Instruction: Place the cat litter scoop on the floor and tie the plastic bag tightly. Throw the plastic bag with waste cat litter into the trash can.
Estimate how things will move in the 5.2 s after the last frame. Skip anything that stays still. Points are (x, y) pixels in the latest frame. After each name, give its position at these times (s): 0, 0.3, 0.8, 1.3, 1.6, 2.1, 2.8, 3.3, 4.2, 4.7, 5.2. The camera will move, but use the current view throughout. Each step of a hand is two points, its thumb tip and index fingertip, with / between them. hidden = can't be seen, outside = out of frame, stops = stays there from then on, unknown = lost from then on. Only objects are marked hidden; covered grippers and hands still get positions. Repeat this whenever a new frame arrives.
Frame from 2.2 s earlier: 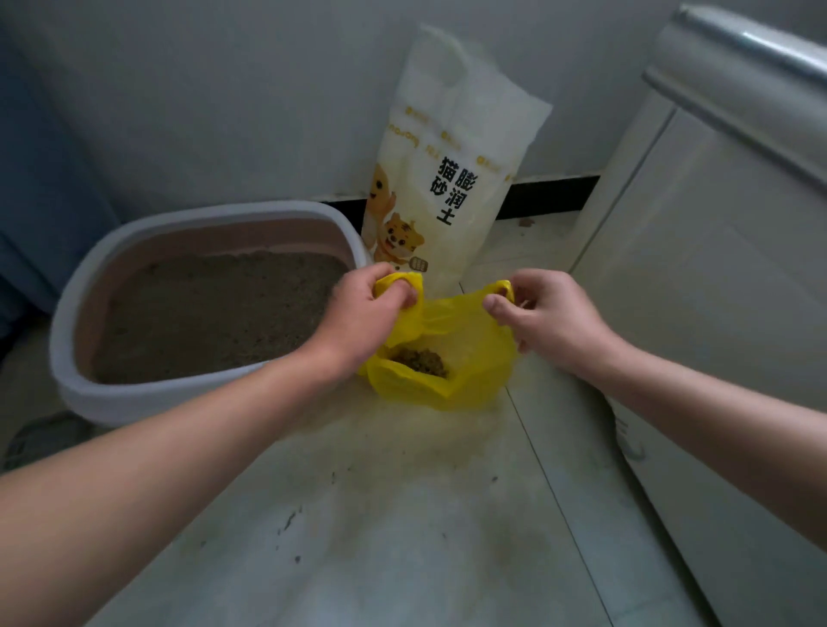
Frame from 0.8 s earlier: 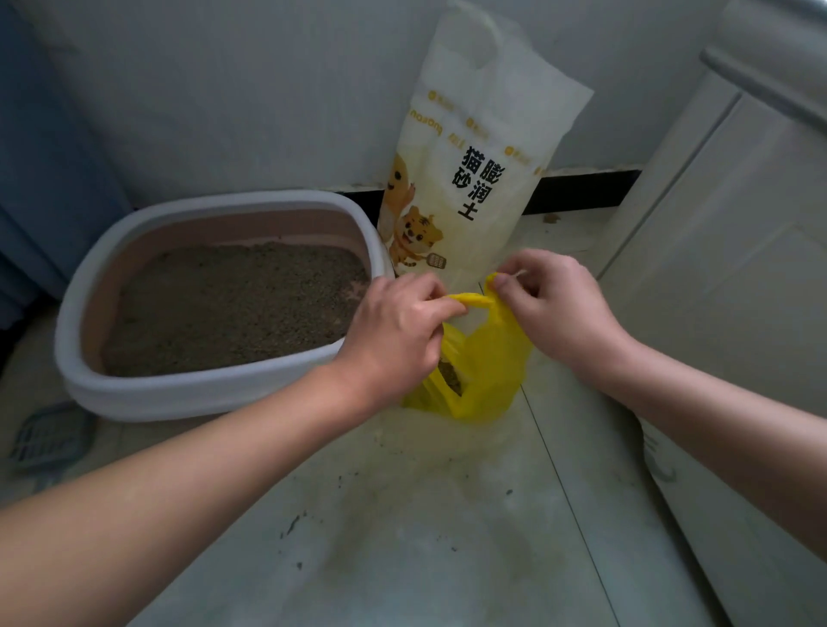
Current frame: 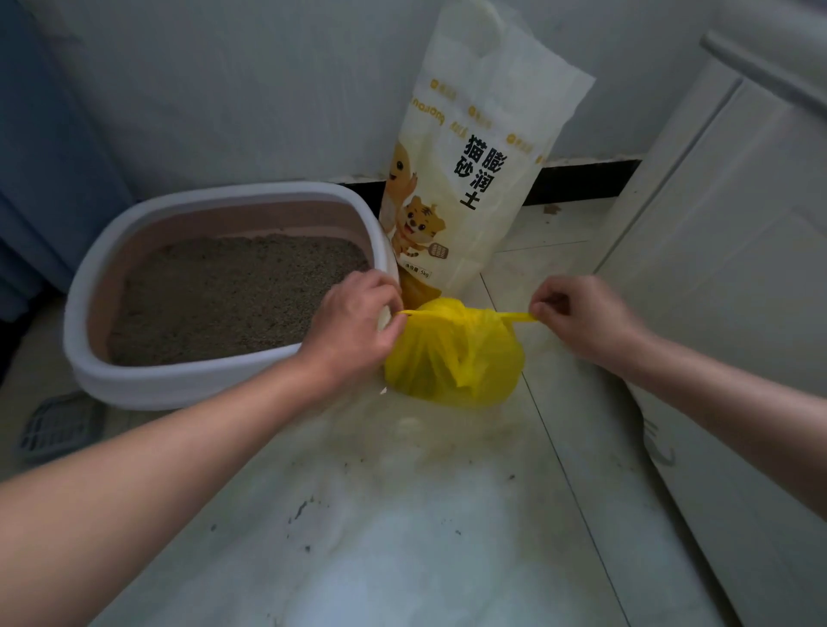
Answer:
yellow plastic bag: (455, 352) (452, 361) (456, 366) (468, 376) (480, 383) (495, 394) (484, 349) (484, 118) hidden hidden hidden
left hand: (406, 314)/(398, 315) (382, 330)/(376, 325) (419, 360)/(390, 366) (412, 360)/(376, 376) (408, 365)/(372, 379) (468, 394)/(466, 343) (469, 334)/(461, 335) (439, 99)/(420, 110) unknown
right hand: (535, 307)/(532, 313) (547, 336)/(549, 337) (505, 333)/(528, 349) (533, 348)/(562, 365) (544, 355)/(570, 373) (551, 367)/(552, 373) (544, 334)/(549, 309) (607, 159)/(580, 135) unknown

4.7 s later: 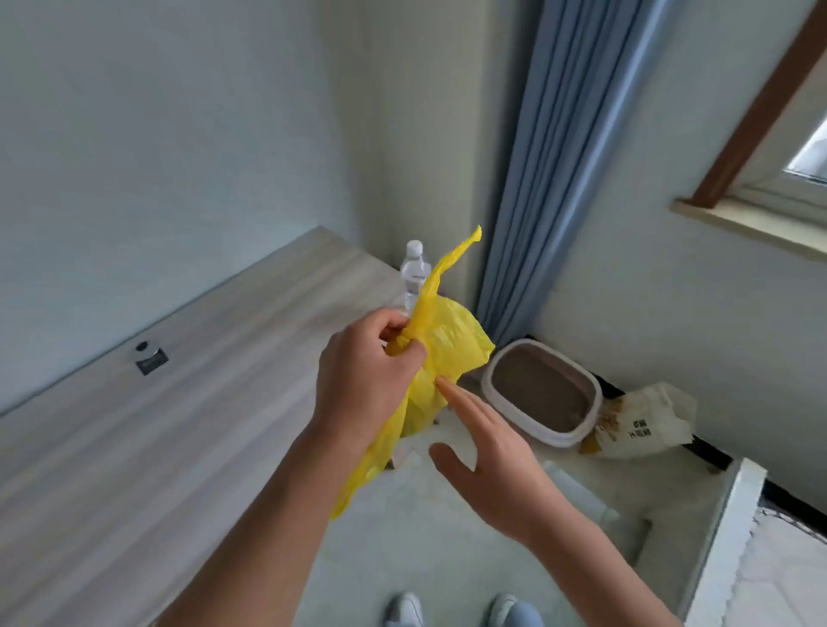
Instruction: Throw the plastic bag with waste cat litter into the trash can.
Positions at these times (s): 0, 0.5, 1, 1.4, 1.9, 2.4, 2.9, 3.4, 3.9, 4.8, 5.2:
yellow plastic bag: (439, 349) (185, 551) outside hidden hidden hidden hidden hidden hidden hidden hidden
left hand: (418, 341)/(412, 330) (169, 522)/(154, 508) outside unknown
right hand: (432, 444)/(438, 375) (279, 615)/(237, 539) outside unknown

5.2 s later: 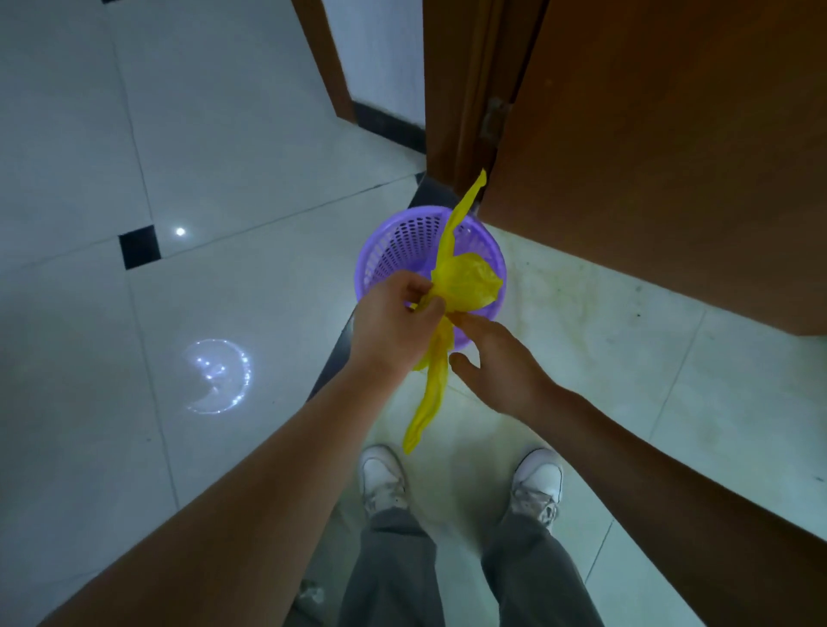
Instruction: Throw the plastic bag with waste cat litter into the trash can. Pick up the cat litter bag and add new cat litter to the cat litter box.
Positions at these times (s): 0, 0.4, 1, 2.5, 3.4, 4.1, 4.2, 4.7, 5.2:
yellow plastic bag: (455, 295) (463, 278) (460, 287) hidden hidden hidden hidden hidden hidden
left hand: (434, 301)/(433, 294) (448, 279)/(446, 276) (445, 284)/(443, 283) unknown
right hand: (452, 358)/(446, 321) (468, 330)/(465, 304) (467, 324)/(470, 307) unknown

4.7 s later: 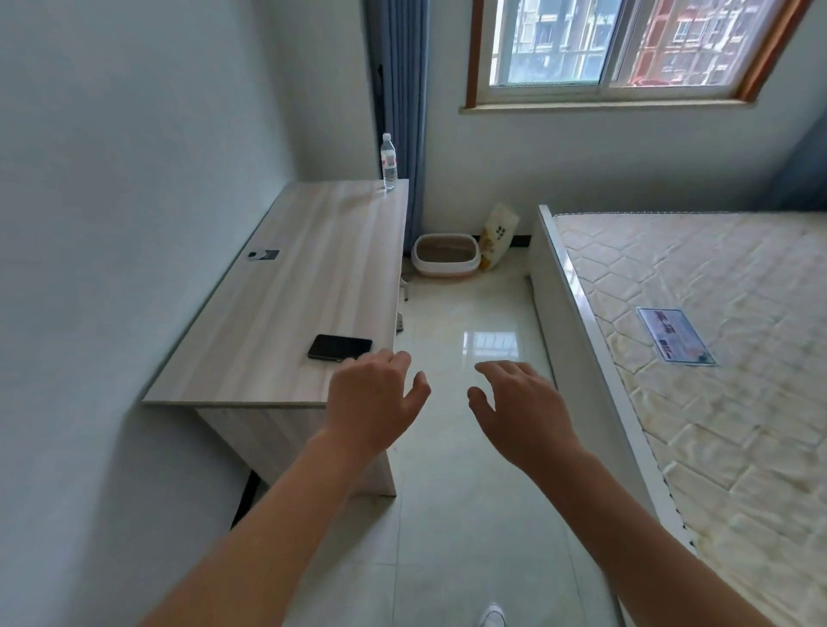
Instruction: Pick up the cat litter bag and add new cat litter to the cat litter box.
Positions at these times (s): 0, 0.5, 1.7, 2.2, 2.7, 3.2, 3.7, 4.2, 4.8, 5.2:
left hand: (418, 370)/(397, 376) (461, 271)/(443, 279) (501, 162)/(491, 169) (493, 152)/(484, 159) (509, 131)/(501, 137) (494, 121)/(487, 131) (482, 128)/(475, 135) (461, 146)/(454, 156) (460, 206)/(456, 212) (472, 227)/(467, 232)
right hand: (473, 386)/(478, 363) (496, 280)/(497, 267) (516, 164)/(515, 166) (506, 157)/(508, 161) (526, 136)/(529, 142) (506, 131)/(508, 134) (495, 125)/(498, 128) (476, 148)/(479, 152) (475, 207)/(476, 211) (483, 230)/(484, 232)

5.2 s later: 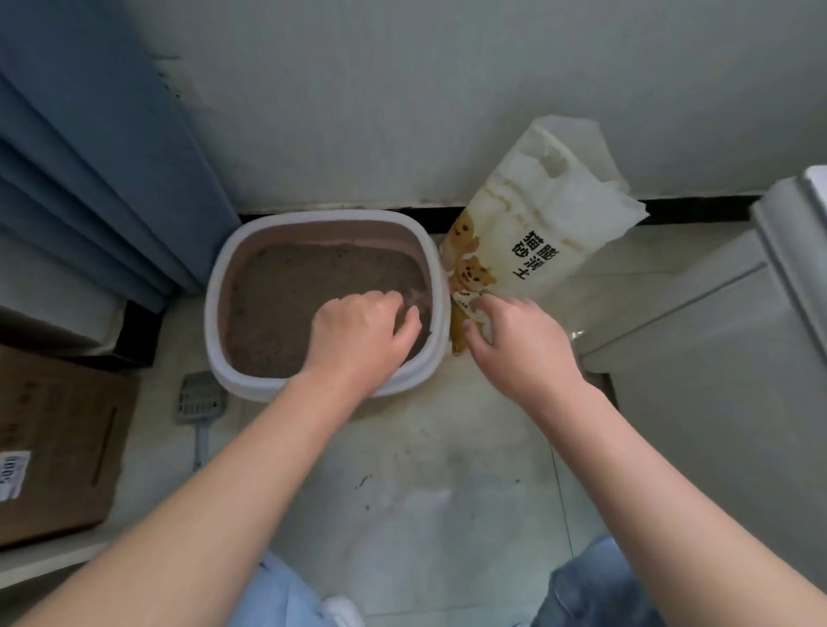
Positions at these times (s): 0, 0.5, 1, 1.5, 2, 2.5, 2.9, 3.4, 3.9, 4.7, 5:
white and yellow cat litter bag: (532, 230) (532, 230) (532, 230) (515, 263) (522, 265) (520, 317) (525, 305) (494, 304) (495, 294) (448, 307) (437, 308)
left hand: (413, 304)/(393, 318) (452, 282)/(429, 300) (507, 281)/(497, 269) (588, 240)/(608, 195) (580, 274)/(572, 284) (625, 333)/(641, 325) (584, 384)/(591, 365) (523, 352)/(519, 336) (524, 352)/(536, 364) (442, 280)/(439, 290) (414, 290)/(415, 280)
right hand: (473, 318)/(477, 313) (492, 300)/(496, 288) (560, 282)/(568, 267) (611, 301)/(616, 286) (553, 340)/(570, 326) (544, 388)/(545, 391) (546, 398)/(550, 409) (511, 417)/(532, 414) (497, 406)/(534, 401) (541, 331)/(545, 338) (520, 312)/(528, 318)

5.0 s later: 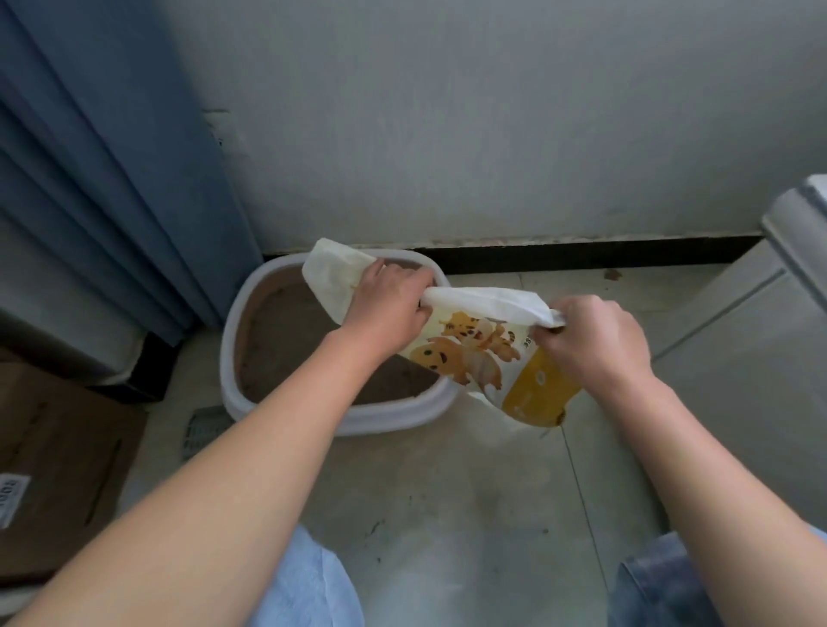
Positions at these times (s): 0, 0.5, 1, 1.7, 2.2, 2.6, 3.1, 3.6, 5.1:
white and yellow cat litter bag: (452, 336) (450, 338) (437, 334) (413, 335) (393, 342) (386, 342) (416, 330) (441, 337) (444, 329)
left hand: (432, 306)/(433, 294) (424, 303)/(423, 302) (400, 294)/(397, 299) (370, 297)/(369, 291) (340, 302)/(343, 283) (334, 301)/(336, 293) (385, 277)/(389, 273) (455, 292)/(454, 297) (394, 258)/(394, 239)
right hand: (539, 325)/(547, 332) (523, 324)/(531, 326) (501, 307)/(508, 315) (447, 290)/(450, 281) (410, 295)/(416, 280) (409, 293)/(414, 282) (490, 301)/(501, 305) (525, 333)/(533, 327) (523, 311)/(517, 314)

